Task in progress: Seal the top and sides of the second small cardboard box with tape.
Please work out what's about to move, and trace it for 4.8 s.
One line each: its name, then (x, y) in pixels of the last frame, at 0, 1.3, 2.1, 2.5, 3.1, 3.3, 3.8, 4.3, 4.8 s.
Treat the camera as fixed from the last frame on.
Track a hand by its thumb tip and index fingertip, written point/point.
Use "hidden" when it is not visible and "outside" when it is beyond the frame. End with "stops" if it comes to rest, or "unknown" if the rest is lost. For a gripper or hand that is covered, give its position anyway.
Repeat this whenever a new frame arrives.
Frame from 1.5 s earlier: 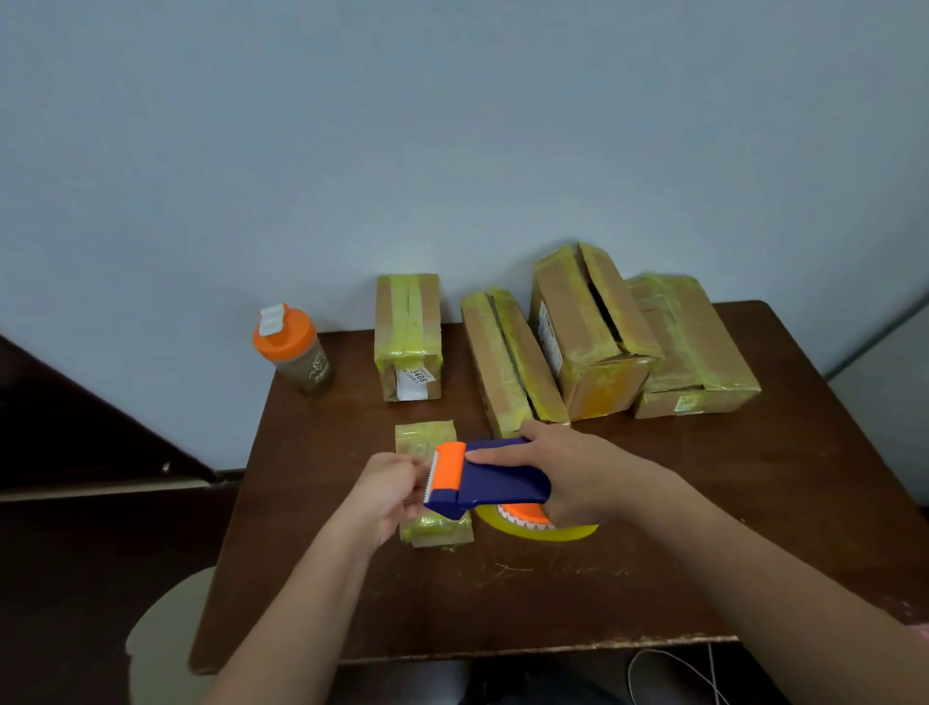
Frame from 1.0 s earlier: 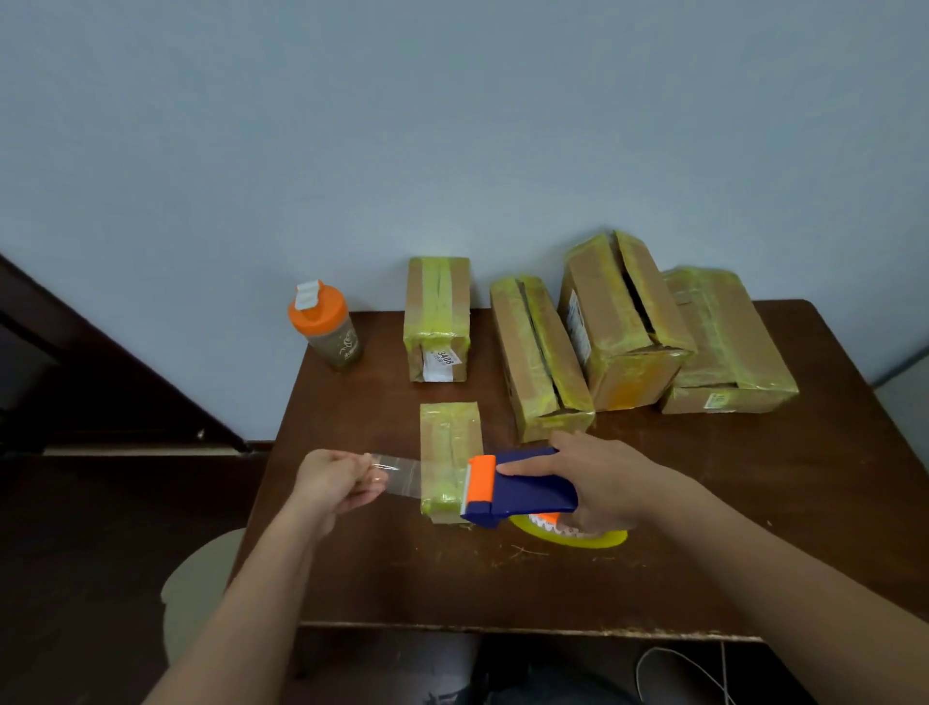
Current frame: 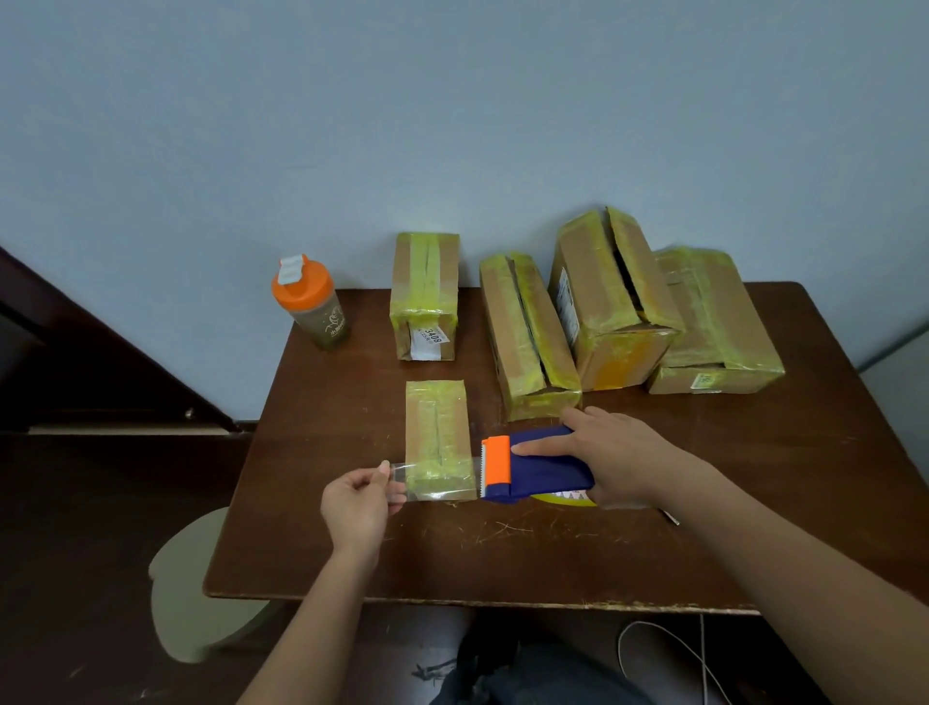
small taped cardboard box: (438, 439) (438, 439) (438, 439) (435, 436) (423, 427) stops
blue and orange tape dispenser: (543, 467) (537, 469) (533, 480) (532, 483) (495, 488) (494, 487) (510, 495) (495, 488) (527, 501)
left hand: (383, 464)/(392, 473) (386, 465)/(397, 481) (401, 465)/(396, 468) (423, 466)/(413, 462) (411, 454)/(381, 417) (424, 448)/(385, 411) (420, 449)/(387, 414) (422, 446)/(389, 414) (415, 440)/(389, 414)
right hand: (567, 478)/(506, 425) (561, 481)/(503, 428) (554, 496)/(501, 443) (554, 500)/(502, 445) (513, 503)/(469, 448) (513, 505)/(470, 447) (530, 536)/(488, 459) (521, 504)/(471, 457) (527, 504)/(520, 475)

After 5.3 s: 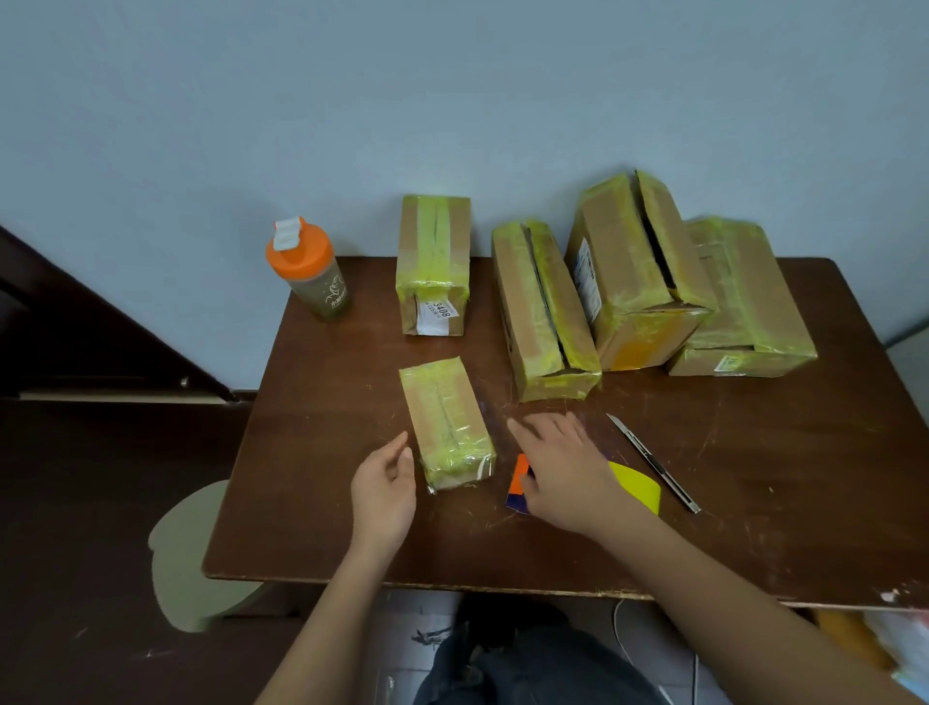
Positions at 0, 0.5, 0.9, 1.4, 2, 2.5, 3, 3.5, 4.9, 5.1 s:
left hand: (404, 449)/(401, 429) (430, 465)/(415, 434) (440, 472)/(437, 445) (452, 477)/(447, 449) (448, 474)/(444, 453) (441, 475)/(444, 450) (425, 482)/(443, 447) (430, 483)/(447, 446) (417, 448)/(416, 440) (412, 449)/(423, 452)
right hand: (519, 477)/(511, 415) (481, 476)/(491, 420) (475, 464)/(465, 431) (468, 480)/(463, 452) (467, 475)/(470, 461) (483, 466)/(468, 455) (500, 466)/(466, 446) (501, 460)/(468, 442) (456, 450)/(474, 434) (457, 455)/(470, 472)

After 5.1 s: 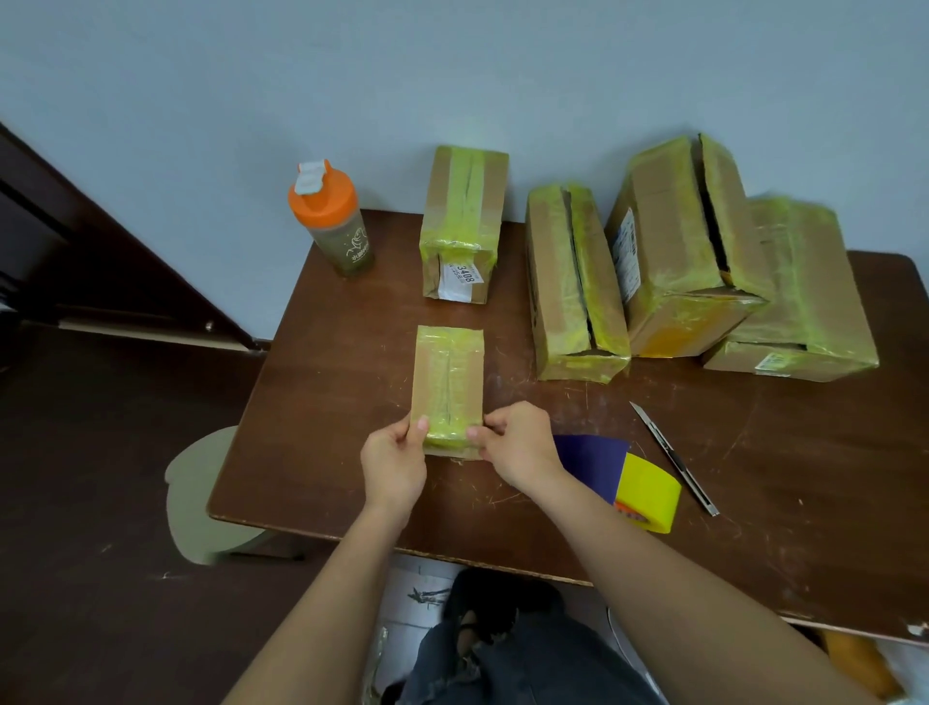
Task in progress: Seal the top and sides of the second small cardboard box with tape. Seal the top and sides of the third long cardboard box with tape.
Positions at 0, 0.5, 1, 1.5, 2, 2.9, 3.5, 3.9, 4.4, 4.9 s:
small taped cardboard box: (447, 391) (445, 392) (459, 159) (464, 149) stops
long narrow cardboard box: (576, 283) (576, 283) (576, 283) (576, 283) (569, 275) (599, 238) (426, 337) (421, 367) (444, 377) (450, 377)
left hand: (421, 417)/(432, 421) (419, 405)/(433, 415) (411, 180)/(428, 170) (436, 136)/(432, 149) (453, 300)/(470, 289) (457, 327)/(448, 306) (335, 344)/(332, 339) (363, 352)/(387, 386) (371, 362)/(348, 345) (361, 373)/(339, 350)
right hand: (467, 428)/(479, 446) (463, 424)/(482, 443) (476, 207)/(489, 163) (501, 197)/(498, 153) (532, 323)/(596, 279) (570, 332)/(652, 280) (503, 419)/(506, 344) (517, 391)/(477, 361) (553, 349)/(559, 350) (567, 375)/(567, 365)

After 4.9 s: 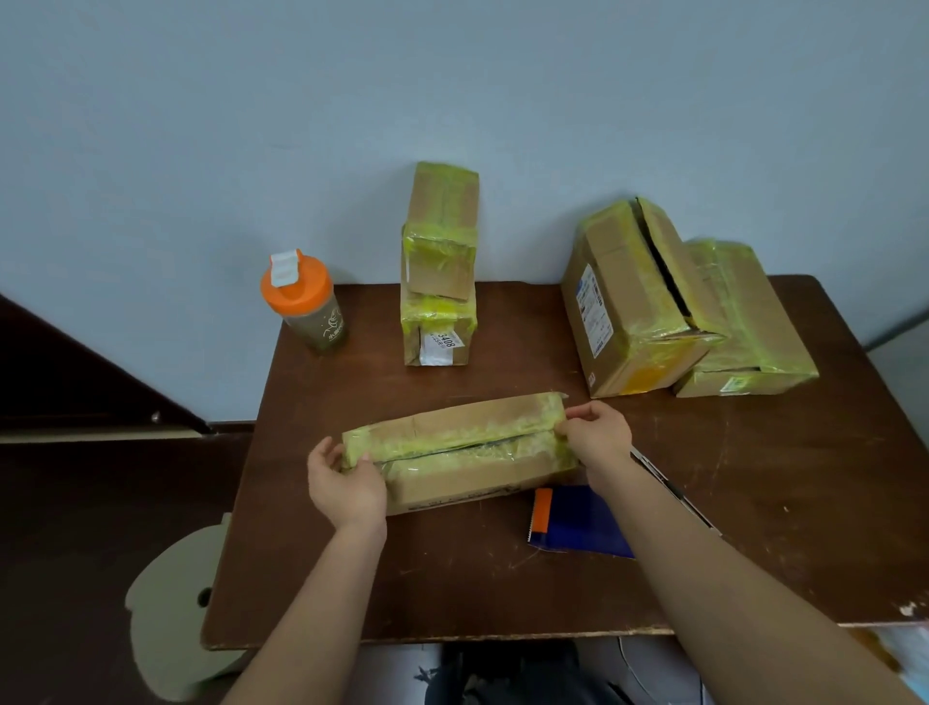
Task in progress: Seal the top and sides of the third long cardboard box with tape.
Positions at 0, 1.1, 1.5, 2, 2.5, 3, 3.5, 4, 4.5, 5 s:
blue and orange tape dispenser: (584, 523) (568, 523) (571, 528) (605, 512) (540, 462) (458, 431) (471, 426) (461, 433) (462, 440) (468, 434)
long narrow cardboard box: (459, 451) (459, 471) stops
left hand: (362, 457)/(334, 437) (508, 481)/(490, 516) (492, 520)/(498, 522) (515, 502)/(539, 514) (463, 468)/(478, 462) (346, 438)/(364, 431) (302, 456)/(307, 452) (295, 463)/(306, 459) (304, 465)/(315, 461) (312, 460)/(319, 456)
right hand: (563, 427)/(562, 417) (587, 578)/(565, 481) (597, 550)/(564, 493) (629, 513)/(562, 461) (578, 477)/(506, 414) (478, 456)/(408, 384) (487, 420)/(417, 384) (467, 428)/(403, 393) (466, 434)/(404, 400) (469, 434)/(411, 391)

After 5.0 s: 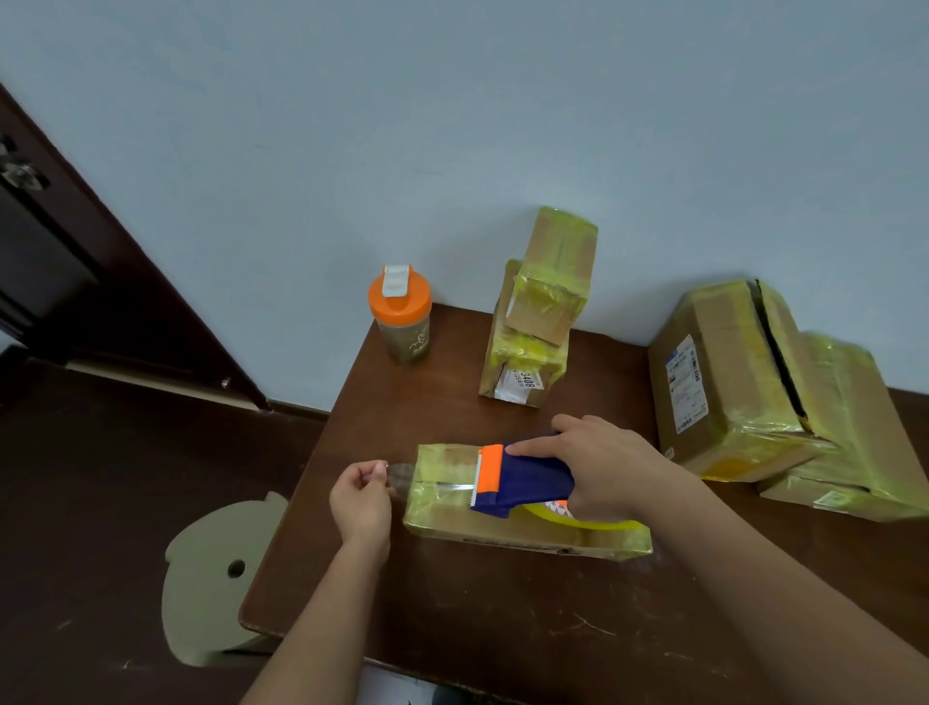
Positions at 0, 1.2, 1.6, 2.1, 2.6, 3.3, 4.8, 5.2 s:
blue and orange tape dispenser: (540, 483) (537, 486) (541, 485) (550, 498) (536, 497) (594, 523) (577, 519) (574, 522)
long narrow cardboard box: (523, 519) (527, 523) (535, 525) (530, 538) (527, 538) (530, 531) (542, 532) (547, 539)
left hand: (379, 468)/(387, 465) (427, 476)/(415, 441) (444, 505)/(434, 445) (416, 493)/(394, 438) (402, 472)/(410, 471) (396, 471)/(400, 471) (484, 516)/(464, 467) (499, 530)/(485, 475)
right hand: (548, 485)/(497, 427) (547, 505)/(498, 429) (562, 503)/(505, 433) (571, 512)/(512, 446) (557, 516)/(507, 449) (626, 552)/(561, 473) (602, 542)/(562, 480) (602, 547)/(562, 485)

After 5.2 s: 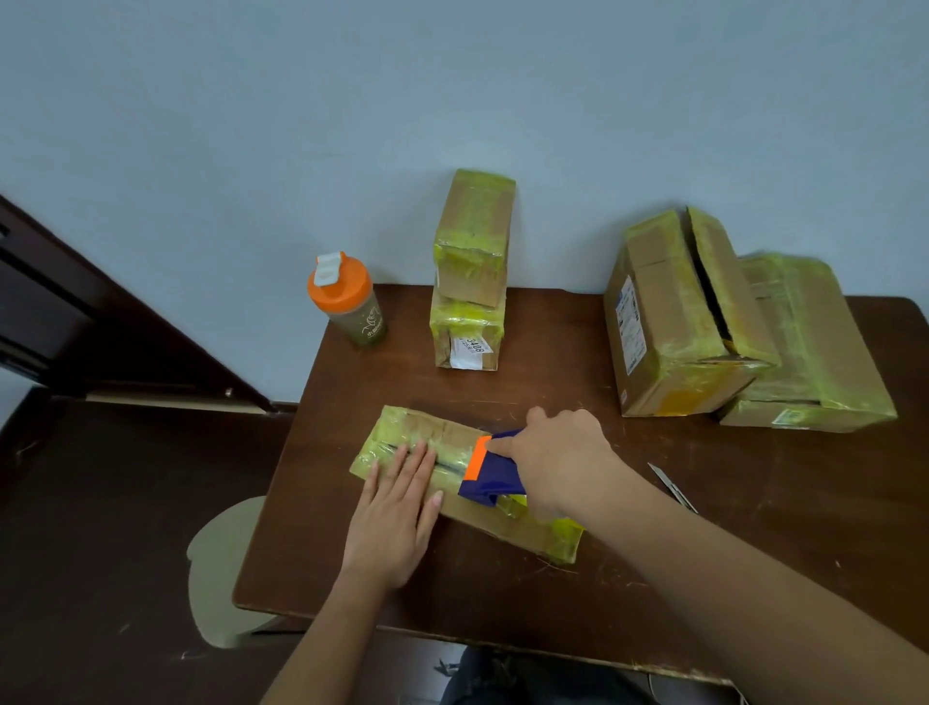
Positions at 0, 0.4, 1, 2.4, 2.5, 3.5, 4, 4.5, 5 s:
blue and orange tape dispenser: (502, 472) (499, 473) (474, 455) (517, 477) (516, 477) (570, 507) (587, 517) (587, 522) (530, 494)
long narrow cardboard box: (462, 491) (461, 494) (435, 474) (443, 464) (441, 462) (450, 460) (466, 463) (468, 462) (431, 438)
left hand: (438, 490)/(429, 441) (450, 492)/(446, 445) (418, 467)/(431, 424) (435, 478)/(447, 430) (438, 496)/(461, 446) (459, 482)/(476, 441) (473, 490)/(495, 441) (513, 532)/(509, 465) (491, 507)/(482, 442)
right hand: (527, 492)/(492, 440) (525, 492)/(490, 440) (503, 489)/(459, 420) (540, 505)/(497, 438) (539, 504)/(496, 439) (589, 542)/(540, 459) (611, 550)/(562, 470) (606, 557)/(560, 474) (550, 535)/(514, 450)

